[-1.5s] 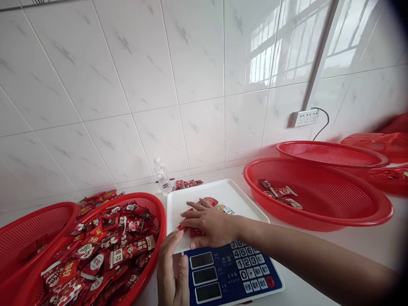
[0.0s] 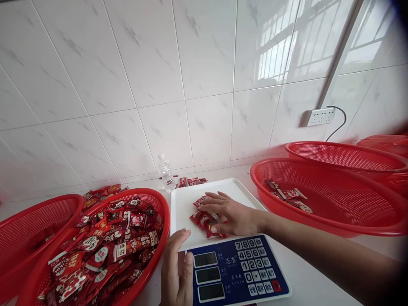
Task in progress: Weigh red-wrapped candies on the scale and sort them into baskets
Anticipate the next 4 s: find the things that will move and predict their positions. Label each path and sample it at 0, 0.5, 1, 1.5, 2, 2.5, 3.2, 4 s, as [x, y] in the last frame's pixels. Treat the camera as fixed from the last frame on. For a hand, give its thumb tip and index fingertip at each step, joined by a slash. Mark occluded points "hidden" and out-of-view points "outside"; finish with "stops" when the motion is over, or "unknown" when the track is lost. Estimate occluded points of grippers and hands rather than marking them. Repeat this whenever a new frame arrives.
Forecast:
first handful of small red candies: [206, 218] [209, 217] [204, 220] [198, 220] [204, 214] [203, 214] [213, 211] [296, 211]
right hand: [213, 235]/[198, 211] [227, 220]/[211, 196] [196, 230]/[192, 205] [195, 249]/[183, 231] [204, 234]/[193, 209] [209, 227]/[206, 229] [212, 222]/[204, 208] [287, 181]/[281, 178]

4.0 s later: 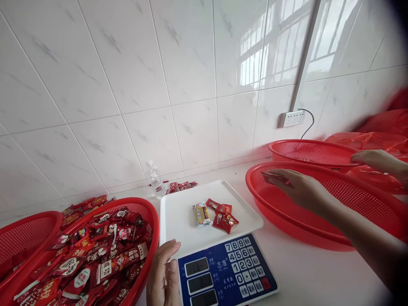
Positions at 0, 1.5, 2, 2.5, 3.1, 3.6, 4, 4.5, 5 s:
yellow and clear snack packet: [201, 213] hidden [255, 194] [233, 205] [236, 201] [296, 212] stops
bunch of red candies with a long packet: hidden hidden hidden hidden hidden hidden [132, 239] [193, 213] [202, 235]
left hand: [172, 260]/[178, 248] [171, 264]/[179, 253] [180, 260]/[187, 251] [169, 271]/[175, 263] [123, 270]/[131, 244] [135, 259]/[145, 242] [128, 246]/[136, 247] [198, 223]/[197, 210] [134, 230]/[137, 222]

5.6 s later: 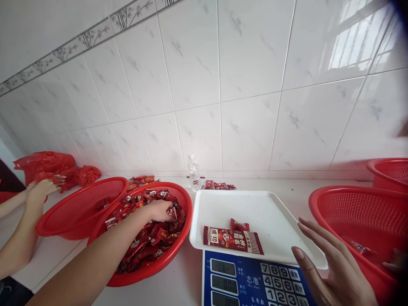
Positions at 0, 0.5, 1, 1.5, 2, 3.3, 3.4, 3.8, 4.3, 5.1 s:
plain red candy pouch: hidden hidden hidden hidden hidden hidden hidden [169, 189] [228, 204] [245, 204]
left hand: [174, 221]/[171, 213] [182, 219]/[179, 212] [176, 198]/[170, 199] [238, 224]/[233, 210] [200, 188]/[202, 186] [185, 218]/[181, 217] [184, 218]/[182, 216] [178, 192]/[176, 194] [236, 207]/[232, 202] [247, 224]/[238, 200]
right hand: [297, 251]/[296, 227] [292, 250]/[286, 230] [289, 248]/[280, 231] [277, 247]/[267, 234] [268, 255]/[260, 242] [271, 246]/[268, 237] [271, 246]/[268, 238] [271, 247]/[266, 237] [270, 250]/[262, 237] [270, 250]/[260, 238]

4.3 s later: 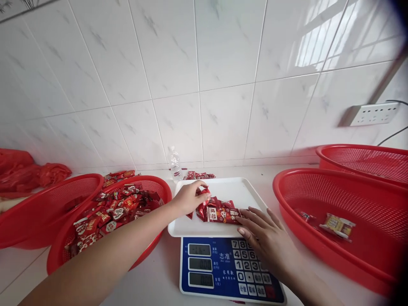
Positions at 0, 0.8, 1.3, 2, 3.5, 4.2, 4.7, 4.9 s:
plain red candy pouch: [204, 192] [219, 190] [222, 179] [260, 213] [251, 215] stops
left hand: [211, 194]/[208, 190] [220, 208]/[213, 187] [221, 180]/[226, 181] [211, 226]/[213, 194] [224, 218]/[212, 189] [192, 216]/[209, 201] [202, 226]/[207, 205] [210, 224]/[208, 201]
right hand: [239, 228]/[233, 217] [238, 228]/[231, 219] [243, 223]/[236, 209] [255, 215]/[252, 202] [249, 218]/[242, 203] stops

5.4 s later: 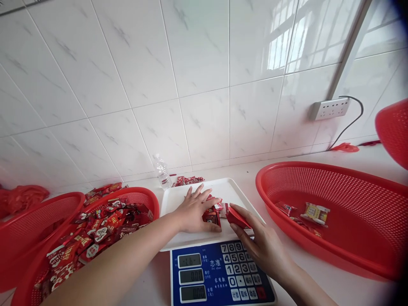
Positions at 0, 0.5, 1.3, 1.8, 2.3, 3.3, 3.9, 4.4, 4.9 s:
bunch of red candies with a long packet: [212, 212] [204, 211] [206, 210] [212, 207] [199, 196] [209, 208] [210, 206] [204, 206] [199, 200]
left hand: [223, 233]/[222, 200] [205, 194]/[205, 197] [216, 232]/[206, 197] [220, 211]/[217, 197] [203, 190]/[204, 187] [223, 224]/[213, 195] [223, 219]/[212, 194] [204, 213]/[210, 194] [200, 208]/[204, 184]

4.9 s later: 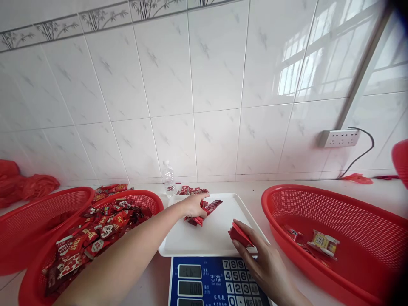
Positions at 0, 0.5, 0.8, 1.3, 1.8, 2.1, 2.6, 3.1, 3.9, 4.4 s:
bunch of red candies with a long packet: [204, 211] [203, 212] [191, 203] [82, 180] hidden hidden hidden hidden hidden hidden
plain red candy pouch: [241, 235] [241, 235] [242, 235] [239, 237] [237, 239] [236, 240] [213, 233] [202, 235] stops
small red-orange candy: hidden hidden hidden hidden hidden hidden hidden hidden [138, 221] [166, 211]
left hand: [205, 218]/[210, 195] [204, 219]/[207, 207] [193, 212]/[197, 198] [86, 189]/[86, 179] [70, 192]/[69, 192] [160, 202]/[163, 195] [201, 214]/[203, 215] [151, 236]/[154, 229] [141, 229]/[142, 227] [163, 213]/[162, 212]

